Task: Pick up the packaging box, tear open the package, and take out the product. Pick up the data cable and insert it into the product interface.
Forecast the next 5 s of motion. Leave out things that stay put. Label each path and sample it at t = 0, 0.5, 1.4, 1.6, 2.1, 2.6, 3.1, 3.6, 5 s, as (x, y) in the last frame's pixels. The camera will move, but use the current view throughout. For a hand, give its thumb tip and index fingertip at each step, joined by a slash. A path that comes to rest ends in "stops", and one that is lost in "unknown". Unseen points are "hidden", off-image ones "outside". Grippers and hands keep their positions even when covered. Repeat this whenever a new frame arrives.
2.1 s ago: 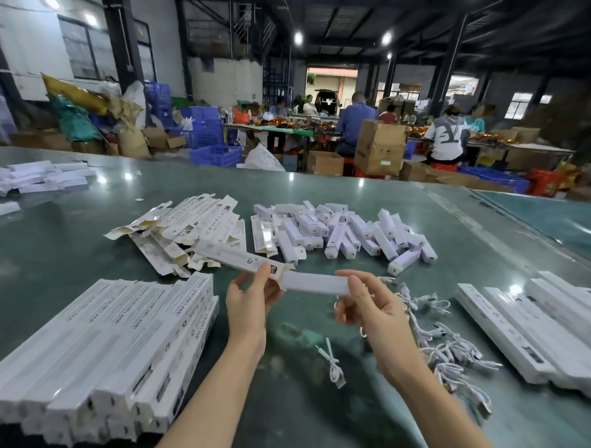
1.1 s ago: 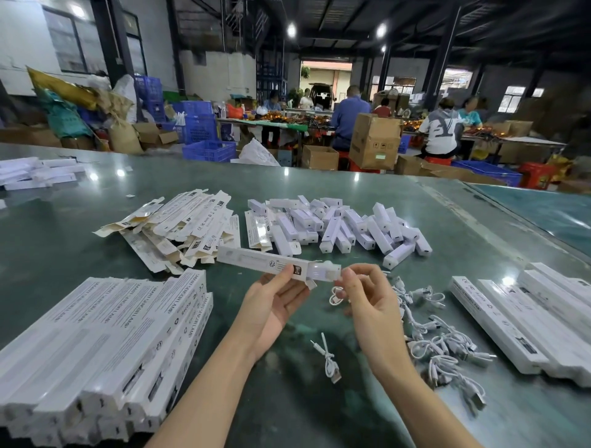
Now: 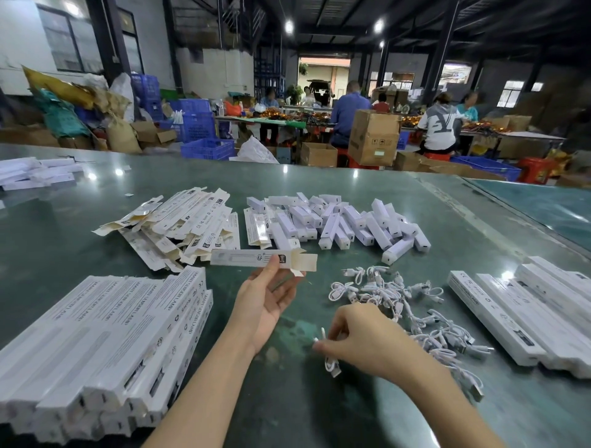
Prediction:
long white printed carton: (254, 259) (263, 258) (287, 265) (280, 260) (270, 255) (262, 256) (275, 257) (290, 257) (270, 266)
coiled white USB cable: (330, 356) (324, 318) (341, 288) (331, 277) (339, 260) (313, 276) (317, 280) hidden hidden
left hand: (280, 257)/(288, 257) (285, 257)/(295, 259) (304, 262)/(321, 267) (288, 255)/(306, 255) (268, 250)/(289, 251) (279, 256)/(295, 258) (293, 264)/(303, 261) (307, 268)/(319, 262) (294, 263)/(303, 258)
right hand: (313, 340)/(336, 348) (322, 304)/(323, 294) (349, 271)/(359, 281) (332, 279)/(338, 280) (345, 269)/(343, 267) (320, 281)/(320, 290) (320, 285)/(318, 287) (328, 278)/(327, 279) (322, 283)/(320, 280)

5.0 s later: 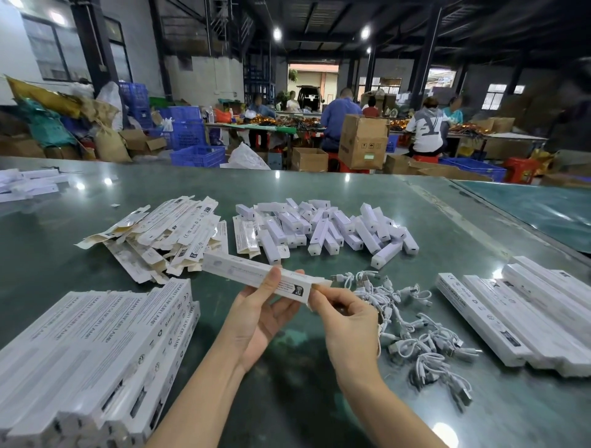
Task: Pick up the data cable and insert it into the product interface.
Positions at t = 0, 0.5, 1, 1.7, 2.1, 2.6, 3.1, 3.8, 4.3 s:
left hand: (279, 271)/(290, 266) (276, 267)/(289, 272) (276, 268)/(295, 273) (276, 265)/(297, 276) (277, 267)/(295, 275) (277, 268)/(291, 276) (278, 270)/(288, 275) stops
right hand: (308, 291)/(306, 288) (302, 293)/(296, 288) (306, 304)/(310, 283) (306, 295)/(303, 293) (302, 294)/(317, 292) (302, 300)/(305, 293) (306, 295)/(301, 283) (307, 310)/(301, 285) (303, 303)/(298, 280)

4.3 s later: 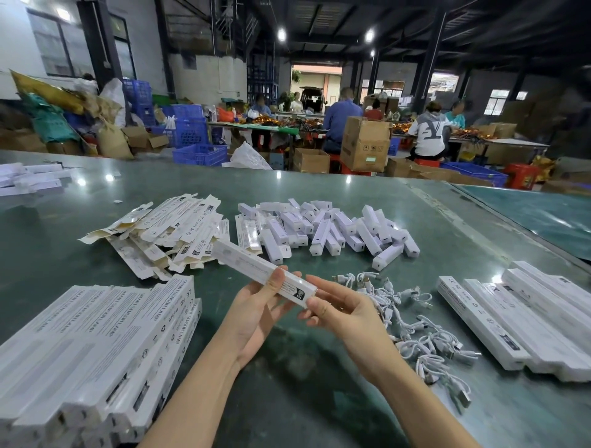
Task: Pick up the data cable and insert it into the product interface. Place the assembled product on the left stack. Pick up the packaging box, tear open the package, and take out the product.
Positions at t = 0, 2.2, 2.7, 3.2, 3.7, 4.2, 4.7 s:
long white printed carton: (264, 272) (131, 338) stops
long white printed carton: hidden hidden hidden (226, 231) (272, 261) (310, 265) (292, 256)
right hand: (306, 302)/(301, 279) (187, 261)/(177, 262) (197, 250)/(190, 260) (219, 234)/(215, 249) (297, 285)/(286, 295) (332, 266)/(344, 244) (322, 275)/(333, 273)

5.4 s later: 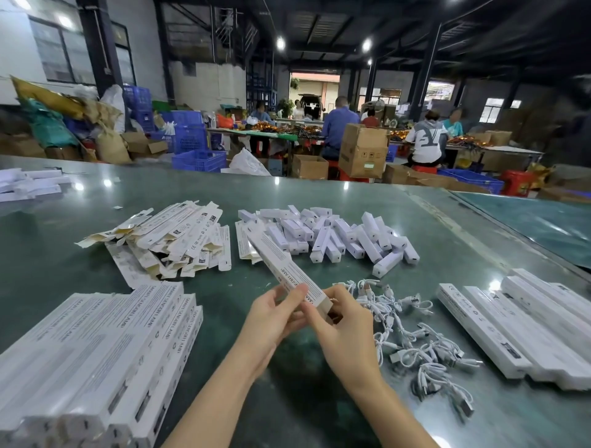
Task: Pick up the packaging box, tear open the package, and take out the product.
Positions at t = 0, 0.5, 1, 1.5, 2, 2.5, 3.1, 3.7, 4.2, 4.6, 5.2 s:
long white printed carton: (286, 269) (274, 272) (273, 269) (269, 265) (271, 263) (272, 260) (303, 275) (247, 266) (252, 264) (245, 266) (242, 270)
white light bar: (388, 262) (388, 262) (388, 262) (388, 262) (388, 262) (388, 262) (388, 262) (388, 262) (391, 257) (361, 270) (353, 265)
left hand: (303, 284)/(309, 285) (290, 279)/(298, 283) (294, 281)/(304, 284) (290, 281)/(296, 280) (291, 281)/(299, 283) (296, 282)/(302, 282) (276, 270)/(285, 278) (264, 270)/(269, 283) (268, 270)/(271, 282) (264, 271)/(262, 278) (264, 271)/(259, 277)
right hand: (301, 301)/(313, 309) (299, 307)/(309, 297) (307, 304)/(308, 301) (306, 295)/(306, 289) (304, 300)/(300, 292) (305, 300)/(303, 295) (304, 294)/(315, 273) (326, 258)/(335, 247) (359, 260)/(372, 273) (385, 248)/(382, 243) (341, 256)/(335, 255)

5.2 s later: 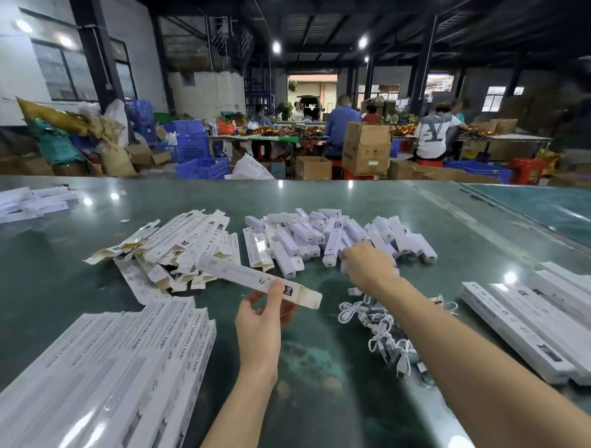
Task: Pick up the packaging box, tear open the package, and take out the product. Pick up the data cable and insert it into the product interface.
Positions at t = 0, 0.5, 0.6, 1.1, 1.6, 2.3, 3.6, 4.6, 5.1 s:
long white printed carton: (254, 280) (248, 281) (252, 280) (261, 276) (256, 285) (286, 285) (273, 287) (280, 288) (289, 289)
white light bar: (368, 268) (349, 294) (349, 291) (352, 297) (343, 293) hidden hidden hidden hidden
coiled white USB cable: hidden hidden hidden hidden hidden hidden (374, 294) (330, 302) (337, 307)
left hand: (277, 280)/(272, 287) (271, 278)/(274, 285) (272, 279)/(276, 284) (288, 282)/(284, 282) (289, 282)/(295, 279) (315, 288)/(324, 292) (294, 281)/(308, 290) (294, 278)/(321, 286) (305, 280)/(334, 292)
right hand: (355, 259)/(349, 258) (376, 266)/(374, 270) (376, 270)/(376, 276) (376, 274)/(377, 285) (368, 279)/(373, 293) (326, 302)/(312, 312) (382, 297)/(375, 282) (338, 304)/(342, 312) (333, 315)/(336, 318)

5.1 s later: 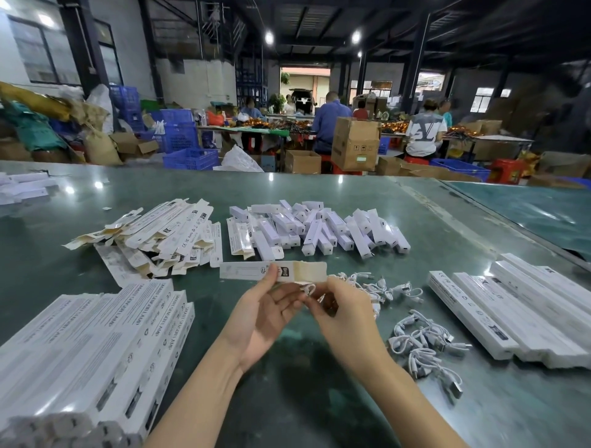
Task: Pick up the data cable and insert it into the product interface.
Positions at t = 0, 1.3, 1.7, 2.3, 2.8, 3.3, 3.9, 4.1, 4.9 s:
coiled white USB cable: (309, 290) (291, 284) (305, 290) hidden hidden hidden hidden hidden hidden
left hand: (280, 264)/(306, 275) (272, 265)/(288, 273) (293, 269)/(314, 284) (287, 270)/(310, 280) (291, 273)/(309, 282) (290, 274)/(309, 282) (295, 277)/(305, 281) stops
right hand: (306, 298)/(308, 300) (298, 289)/(300, 289) (312, 283)/(317, 295) (303, 300)/(303, 286) (310, 293)/(317, 281) (313, 286)/(311, 285) (317, 296)/(315, 289) (316, 294)/(312, 289) (308, 289)/(307, 277)

